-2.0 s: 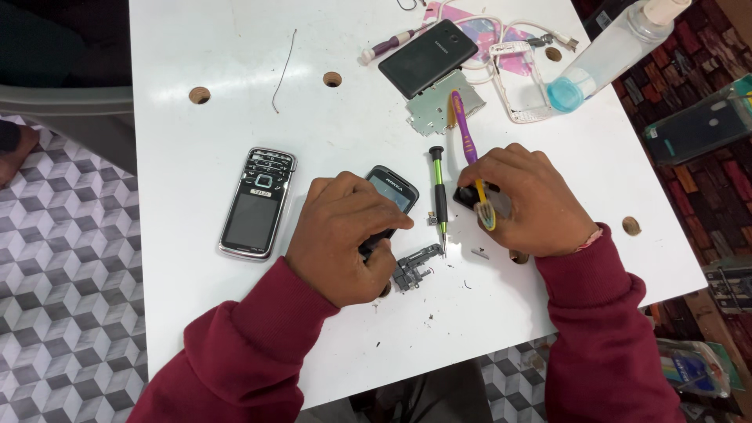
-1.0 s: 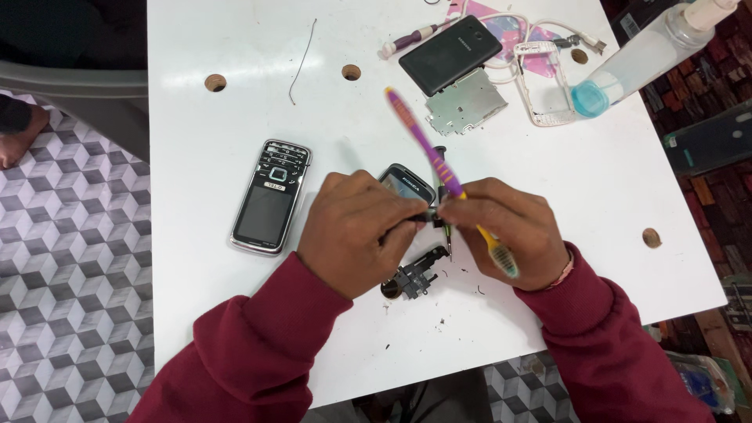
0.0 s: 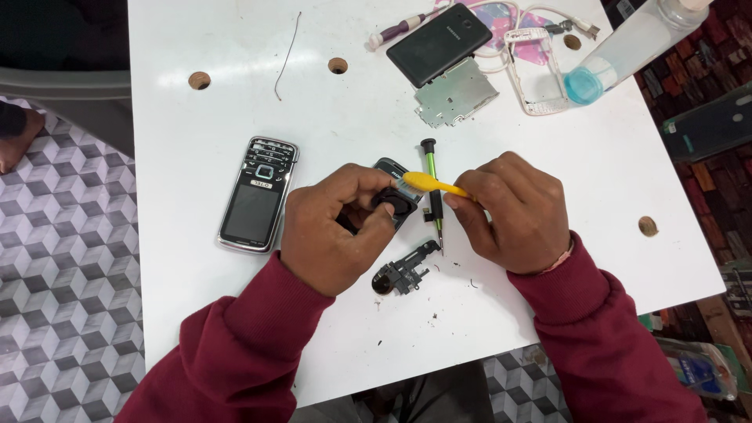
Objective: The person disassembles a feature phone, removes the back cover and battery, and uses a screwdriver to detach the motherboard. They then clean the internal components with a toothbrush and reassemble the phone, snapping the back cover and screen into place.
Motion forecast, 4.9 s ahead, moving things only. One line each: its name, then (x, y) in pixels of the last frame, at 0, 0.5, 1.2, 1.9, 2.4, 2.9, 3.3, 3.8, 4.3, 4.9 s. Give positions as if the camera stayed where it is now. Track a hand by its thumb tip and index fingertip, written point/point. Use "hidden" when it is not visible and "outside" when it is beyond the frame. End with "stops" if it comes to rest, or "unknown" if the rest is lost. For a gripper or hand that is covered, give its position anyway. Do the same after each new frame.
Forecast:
yellow and purple toothbrush: (468, 194) (468, 191) (452, 200) (475, 193) (471, 191) (461, 198) (450, 211) (479, 187) (489, 187) (468, 240)
small black speaker module: (394, 201) (393, 188) (388, 187) (391, 193) (397, 210) (390, 201) (391, 199) (389, 177) (404, 189) (390, 189)
left hand: (386, 209)/(388, 190) (391, 195)/(382, 149) (398, 204)/(383, 159) (396, 198)/(385, 188) (387, 197)/(381, 213) (383, 192)/(374, 209) (378, 187)/(376, 201) (386, 192)/(378, 173) (393, 213)/(397, 160) (366, 204)/(400, 169)
right hand: (446, 191)/(466, 185) (445, 192)/(463, 182) (434, 204)/(450, 191) (457, 191)/(470, 193) (456, 188)/(464, 188) (445, 197)/(456, 185) (430, 217)/(446, 200) (458, 180)/(475, 174) (461, 178)/(475, 167) (419, 242)/(450, 209)

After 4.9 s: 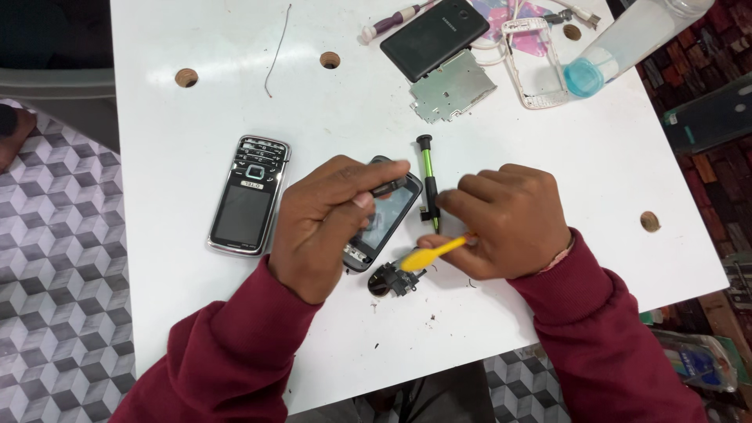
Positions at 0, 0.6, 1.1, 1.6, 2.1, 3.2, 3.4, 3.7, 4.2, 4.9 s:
yellow and purple toothbrush: (468, 240) (458, 214) (460, 220) (469, 240) stops
small black speaker module: (387, 187) (422, 220) (421, 233) (423, 237) (423, 241) (423, 241) (423, 242) (426, 240) (429, 225) (425, 230)
left hand: (361, 202)/(397, 166) (410, 235)/(425, 192) (424, 256)/(437, 206) (421, 253)/(435, 211) (421, 260)/(434, 221) (419, 257)/(437, 219) (420, 258)/(435, 223) (424, 258)/(435, 228) (415, 243)/(412, 244) (419, 247)/(417, 229)
right hand: (417, 240)/(450, 206) (428, 213)/(453, 210) (420, 234)/(446, 224) (404, 265)/(436, 221) (415, 250)/(434, 227) (410, 253)/(438, 236) (409, 255)/(438, 235) (411, 255)/(442, 234) (411, 238)/(445, 215) (411, 238)/(445, 219)

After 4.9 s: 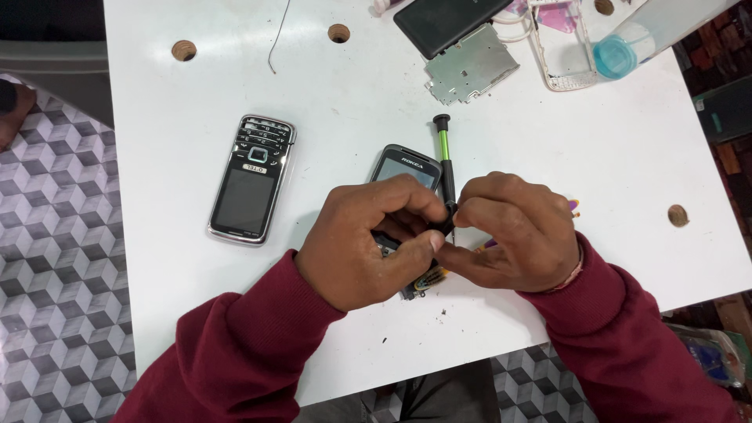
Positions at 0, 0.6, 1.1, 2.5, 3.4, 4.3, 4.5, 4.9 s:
small black speaker module: (443, 223) (443, 222) (453, 235) (436, 198) (436, 186) (430, 191) (429, 190) (426, 185)
left hand: (436, 241)/(434, 222) (445, 249)/(453, 200) (443, 249)/(449, 233) (417, 195)/(422, 201) (415, 187)/(425, 190) (410, 176)/(417, 162) stops
right hand: (427, 230)/(466, 213) (425, 240)/(465, 208) (426, 238)/(467, 223) (446, 195)/(469, 208) (426, 217)/(468, 214) (424, 230)/(465, 203) (425, 229)/(466, 203) (426, 241)/(468, 203)

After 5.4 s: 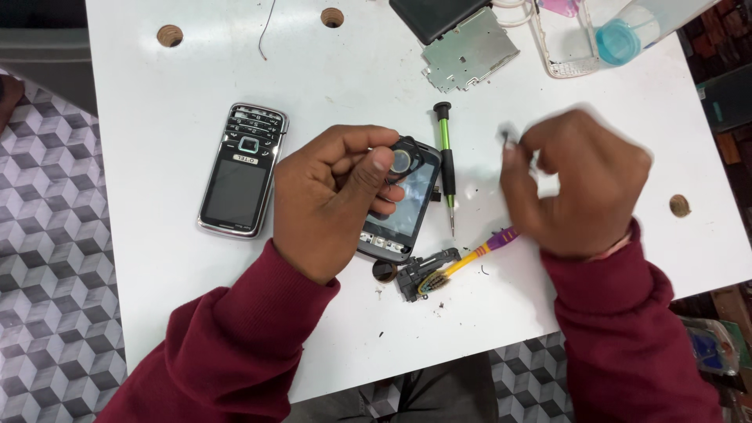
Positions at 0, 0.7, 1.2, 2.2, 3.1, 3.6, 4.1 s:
small black speaker module: (401, 161) (427, 183) (435, 194) (442, 187) (438, 192) (445, 183) (441, 186)
left hand: (384, 153)/(392, 140) (413, 205)/(429, 156) (417, 213)/(441, 168) (401, 216)/(443, 163) (416, 212)/(429, 159) (431, 213)/(426, 178) (417, 210)/(413, 207)
right hand: (511, 140)/(528, 151) (428, 201)/(442, 169) (441, 195)/(462, 196) (459, 184)/(462, 168) (449, 194)/(463, 179) (456, 184)/(472, 177) (449, 189)/(465, 187)

